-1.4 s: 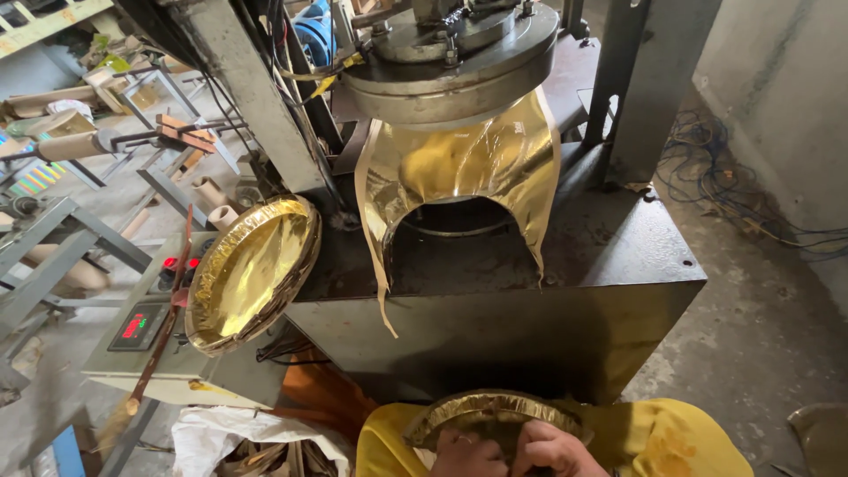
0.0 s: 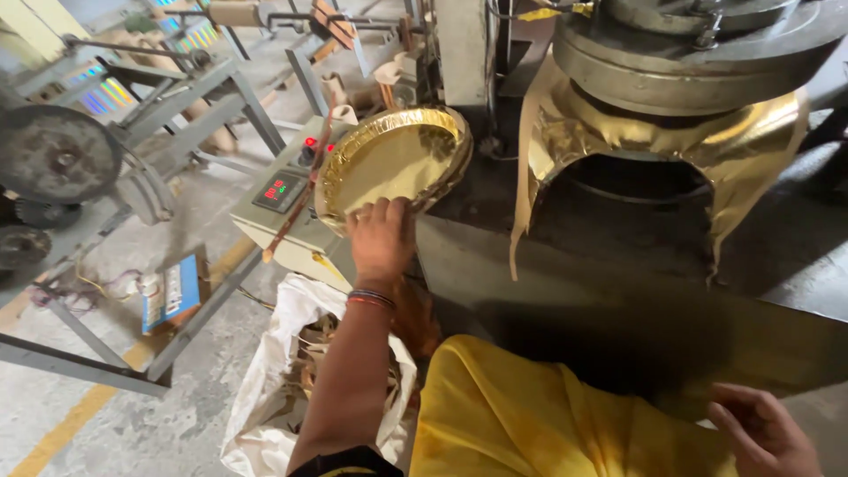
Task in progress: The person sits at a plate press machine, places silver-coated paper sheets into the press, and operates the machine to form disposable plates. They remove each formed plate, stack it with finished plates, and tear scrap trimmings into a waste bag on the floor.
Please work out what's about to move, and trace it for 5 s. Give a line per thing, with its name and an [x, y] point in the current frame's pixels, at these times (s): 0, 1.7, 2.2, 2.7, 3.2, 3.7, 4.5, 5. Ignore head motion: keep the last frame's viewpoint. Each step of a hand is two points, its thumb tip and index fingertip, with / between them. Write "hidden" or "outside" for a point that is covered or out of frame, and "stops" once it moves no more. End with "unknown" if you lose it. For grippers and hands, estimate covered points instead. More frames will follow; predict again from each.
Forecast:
gold foil sheet offcut: [649, 139] [649, 139] [649, 139] [618, 150] [620, 158] [631, 166] [556, 328] [473, 381]
left hand: [411, 218]/[400, 197] [610, 239]/[598, 183] [580, 179]/[536, 107] [562, 172]/[527, 143] [542, 165]/[545, 167] [536, 164]/[541, 166] [512, 348]/[523, 344] [464, 410]/[452, 388]

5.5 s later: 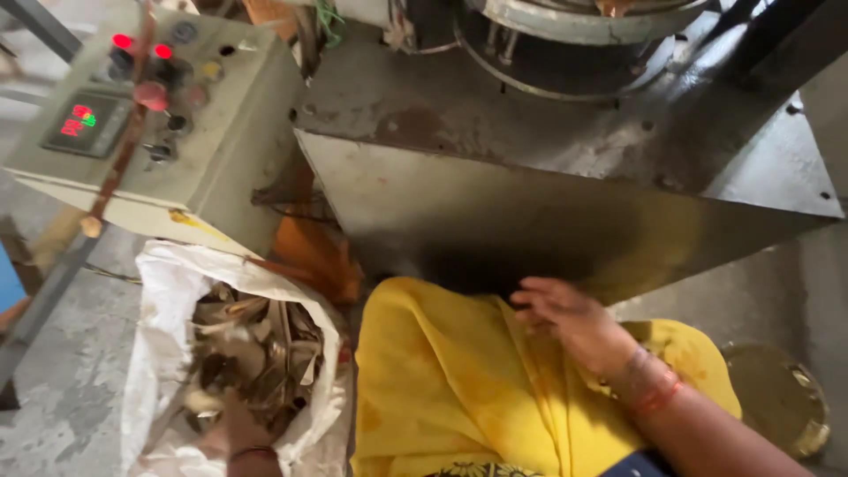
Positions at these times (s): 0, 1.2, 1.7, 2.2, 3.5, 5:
gold foil sheet offcut: hidden [538, 33] [538, 33] [538, 33] [519, 59] [426, 73]
left hand: [231, 390]/[211, 422] [414, 274]/[431, 273] [429, 245]/[445, 246] [468, 206]/[456, 175] [445, 80]/[442, 80] [419, 84]/[419, 77]

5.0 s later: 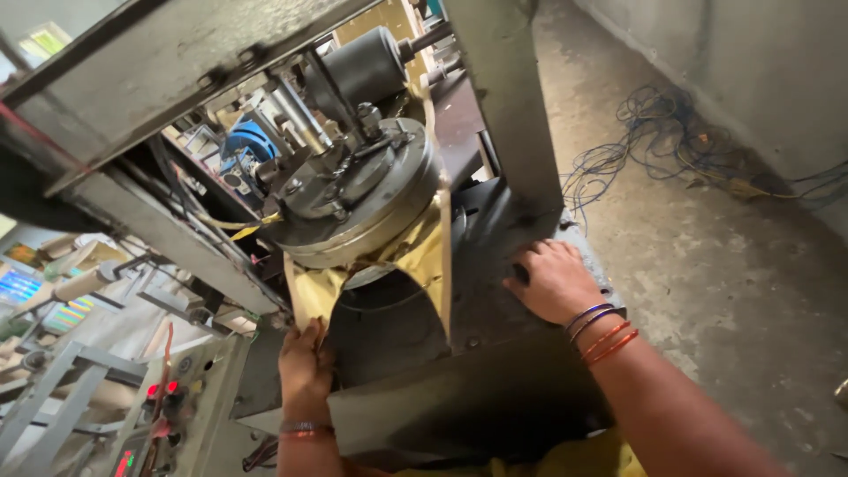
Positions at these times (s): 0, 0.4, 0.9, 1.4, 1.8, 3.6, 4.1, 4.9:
gold foil sheet offcut: [378, 269] [424, 246] [460, 228] [499, 218] [501, 213] outside hidden hidden
gold foil paper plate: hidden hidden hidden hidden hidden hidden [359, 274] [376, 242]
left hand: [311, 324]/[311, 319] [330, 297]/[332, 295] [343, 293]/[349, 296] [440, 282]/[441, 284] [461, 260]/[463, 253] outside outside/[296, 471] [390, 289]/[381, 275]
right hand: [507, 282]/[517, 258] [525, 280]/[530, 265] [532, 278]/[542, 255] stops

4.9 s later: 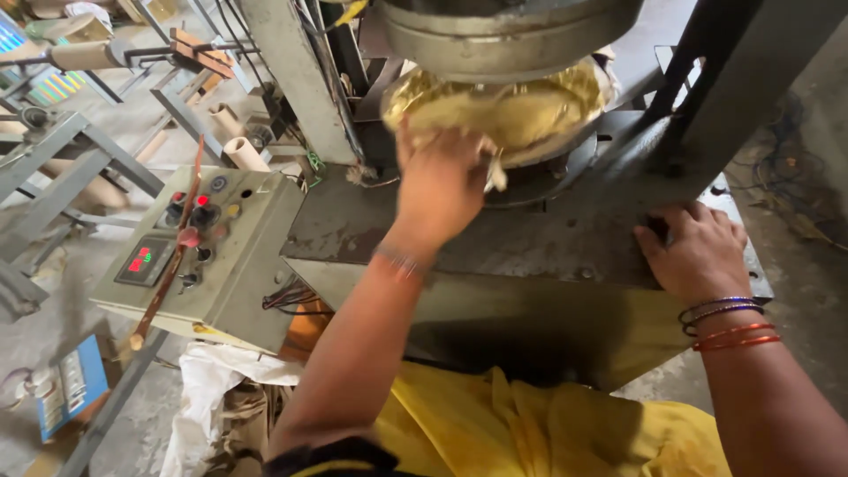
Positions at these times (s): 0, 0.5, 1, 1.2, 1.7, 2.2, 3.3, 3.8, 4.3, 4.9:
gold foil paper plate: [497, 109] outside [366, 424] [367, 426] [367, 423] [381, 439] [127, 305] [216, 212] [237, 240] [237, 240]
gold foil sheet offcut: hidden [471, 135] [471, 135] [471, 135] [471, 135] [471, 135] [471, 135] [471, 135] [488, 155] [479, 173]
left hand: [489, 170]/[485, 150] outside/[325, 476] [411, 415]/[376, 366] [414, 429]/[402, 410] [416, 418]/[402, 415] [404, 446]/[395, 440] [75, 318]/[62, 343] [267, 228]/[251, 218] [405, 182]/[387, 187] [376, 201]/[376, 195]
right hand: [639, 230]/[657, 209] [675, 220]/[679, 203] [427, 420]/[409, 386] [415, 420]/[411, 406] [405, 421]/[406, 409] [425, 384]/[421, 380] unknown

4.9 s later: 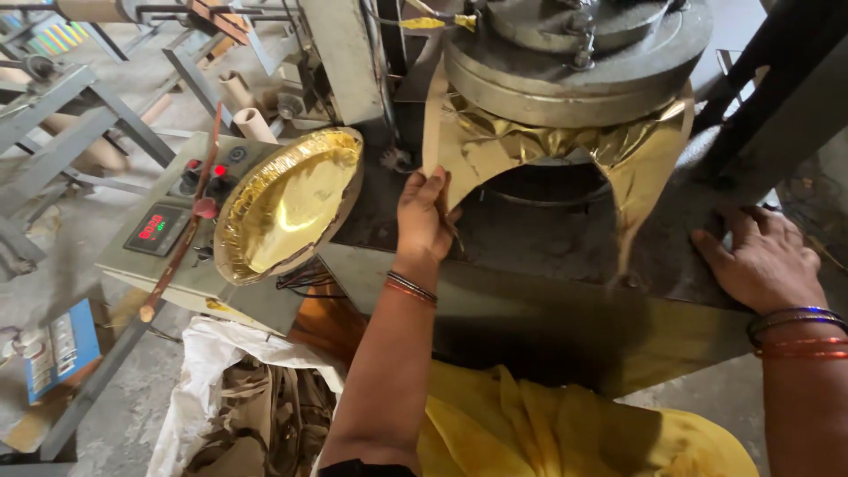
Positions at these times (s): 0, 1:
gold foil sheet offcut: [556, 148] [573, 156]
left hand: [438, 172]/[437, 166] [471, 162]/[474, 167]

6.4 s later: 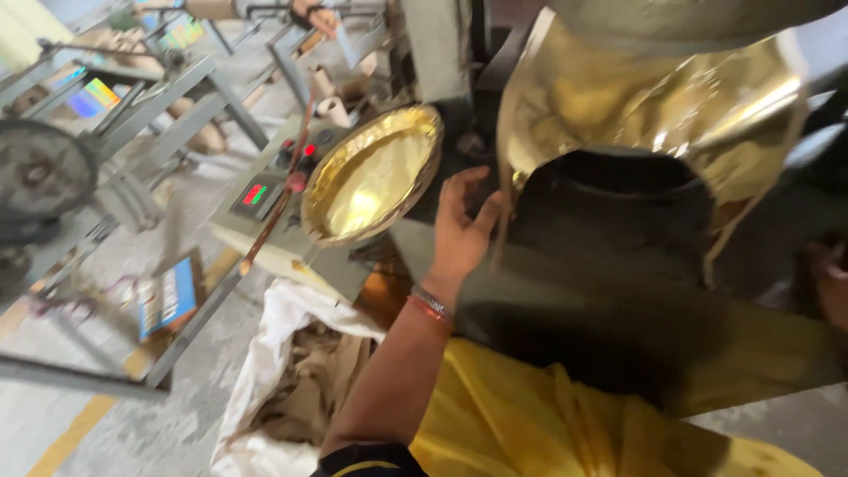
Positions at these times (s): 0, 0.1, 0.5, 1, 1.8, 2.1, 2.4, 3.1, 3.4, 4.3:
gold foil paper sheet: [649, 113] [647, 125] [647, 123] [649, 122] [639, 126] [639, 129] [642, 132] [644, 145] [647, 146] [644, 154]
left hand: [499, 199]/[490, 176] [515, 183]/[494, 165] [533, 182]/[524, 173] [526, 180]/[512, 170] [520, 179]/[508, 164] [518, 178]/[507, 163] [518, 177]/[507, 164] [518, 178]/[507, 163] [522, 174]/[508, 160] [546, 165]/[528, 157]

